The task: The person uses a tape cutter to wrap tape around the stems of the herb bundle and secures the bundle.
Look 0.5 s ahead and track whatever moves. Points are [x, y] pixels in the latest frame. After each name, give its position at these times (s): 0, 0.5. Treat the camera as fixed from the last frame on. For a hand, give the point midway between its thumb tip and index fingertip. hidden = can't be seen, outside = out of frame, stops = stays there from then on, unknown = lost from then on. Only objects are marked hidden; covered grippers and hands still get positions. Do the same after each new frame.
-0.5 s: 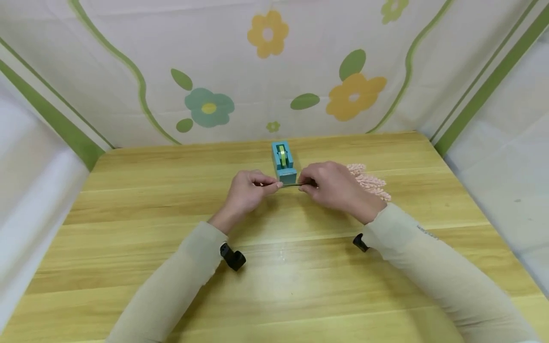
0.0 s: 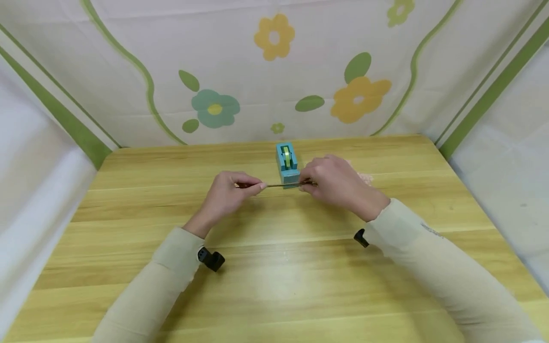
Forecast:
pink dried herb bundle: [319, 184] [320, 197]
left hand: [264, 188] [264, 207]
right hand: [302, 188] [322, 200]

